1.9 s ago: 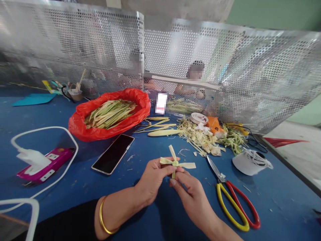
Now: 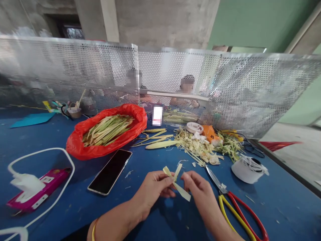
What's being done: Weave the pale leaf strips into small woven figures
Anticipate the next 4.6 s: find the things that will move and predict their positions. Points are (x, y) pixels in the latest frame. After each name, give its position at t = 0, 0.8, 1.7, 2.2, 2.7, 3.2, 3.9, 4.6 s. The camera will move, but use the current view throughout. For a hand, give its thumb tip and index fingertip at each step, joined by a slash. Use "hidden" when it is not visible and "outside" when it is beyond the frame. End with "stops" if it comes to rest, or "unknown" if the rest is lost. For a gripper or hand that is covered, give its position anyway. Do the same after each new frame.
small woven pale leaf figure: (174, 181) (177, 194) (181, 210) (174, 172) (175, 178) (171, 174) (169, 178) (177, 200)
left hand: (177, 176)/(177, 178) (185, 197)/(186, 199) (185, 207)/(185, 220) (176, 174)/(180, 174) (178, 181)/(180, 176) (173, 173)/(176, 172) (174, 178)/(172, 174) (185, 203)/(186, 213)
right hand: (182, 174)/(182, 186) (181, 179)/(182, 188) (178, 189)/(177, 197) (179, 194)/(176, 197) (171, 193)/(171, 207) (180, 179)/(182, 193) (175, 187)/(176, 201) (178, 186)/(176, 195)

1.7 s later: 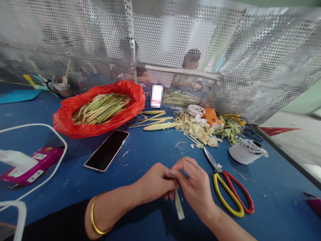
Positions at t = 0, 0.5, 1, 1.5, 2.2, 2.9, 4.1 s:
small woven pale leaf figure: (176, 185) (171, 152) (172, 158) (168, 154) (166, 157) (173, 177) (174, 155)
left hand: (181, 184)/(180, 194) (173, 154)/(177, 154) (176, 161)/(177, 156) (171, 153)/(173, 152) (171, 157)/(169, 154) (181, 180)/(181, 188) (163, 143)/(172, 156)
right hand: (175, 168)/(174, 175) (176, 173)/(172, 175) (168, 171)/(167, 183) (178, 159)/(178, 171) (172, 166)/(172, 178) (175, 165)/(172, 173) (173, 159)/(174, 175)

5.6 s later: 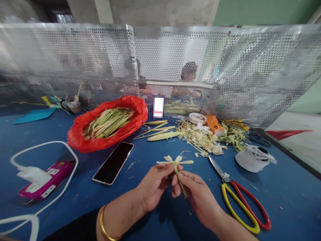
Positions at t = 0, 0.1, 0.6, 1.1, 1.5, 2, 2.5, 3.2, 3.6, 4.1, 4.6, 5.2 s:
small woven pale leaf figure: (176, 167) (175, 167) (172, 171) (172, 172) (181, 162) (178, 161) (177, 167) (177, 169) (175, 166) (177, 165) stops
left hand: (176, 164)/(183, 169) (176, 164)/(180, 169) (179, 168)/(174, 171) (177, 164)/(174, 166) (180, 173)/(178, 175) (175, 172)/(177, 170) (178, 178)/(185, 178) (183, 175)/(178, 171) (180, 173)/(175, 169) (179, 172)/(176, 168) (179, 170)/(178, 166) (177, 173)/(178, 166)
right hand: (176, 171)/(172, 184) (174, 173)/(168, 183) (170, 178)/(166, 188) (171, 180)/(176, 190) (179, 171)/(180, 179) (182, 169)/(183, 179) (179, 168)/(181, 177) (179, 174)/(180, 180) (175, 176)/(179, 182) (173, 177)/(177, 184) (180, 174)/(183, 183) (178, 170)/(180, 177)

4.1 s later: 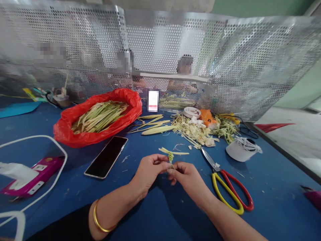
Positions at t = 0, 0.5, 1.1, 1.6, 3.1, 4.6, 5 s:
small woven pale leaf figure: (171, 157) (171, 157) (172, 159) (173, 157) (163, 156) (168, 157) (166, 159)
left hand: (172, 164)/(169, 160) (172, 162)/(171, 158) (170, 165)/(172, 158) (172, 168)/(170, 166) (173, 161)/(169, 155) (171, 161)/(171, 156) (169, 154)/(167, 159)
right hand: (166, 168)/(170, 176) (172, 165)/(176, 174) (171, 163)/(172, 168) (172, 161)/(174, 166) (174, 158)/(173, 158) (173, 159)/(174, 165) (171, 161)/(169, 166)

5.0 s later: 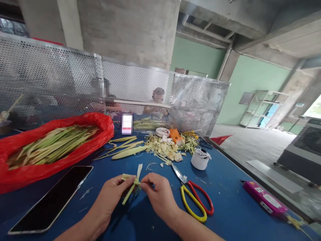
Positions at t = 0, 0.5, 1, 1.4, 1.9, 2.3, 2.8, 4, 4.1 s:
small woven pale leaf figure: (136, 183) (132, 173) (140, 181) (140, 181) (140, 181) (140, 182) (140, 183) stops
left hand: (139, 175)/(137, 183) (129, 168)/(132, 170) (136, 184)/(139, 177) (136, 173)/(138, 175) (131, 170)/(132, 175) (130, 173)/(134, 178) (131, 176)/(134, 180) (132, 180)/(135, 183) (132, 180)/(135, 184)
right hand: (142, 184)/(140, 190) (145, 179)/(143, 187) (145, 181)/(144, 189) (141, 193)/(138, 199) (140, 190)/(138, 197) (159, 167)/(159, 170) (162, 156)/(163, 161) (129, 148)/(129, 148) (128, 152)/(127, 150)

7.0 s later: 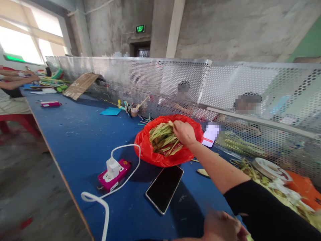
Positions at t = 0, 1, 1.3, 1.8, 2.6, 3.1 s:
wide tapered pale husk leaf: (172, 126) outside outside outside outside outside
left hand: (239, 216)/(245, 231) outside outside outside outside outside
right hand: (174, 127)/(173, 128) outside outside outside outside outside

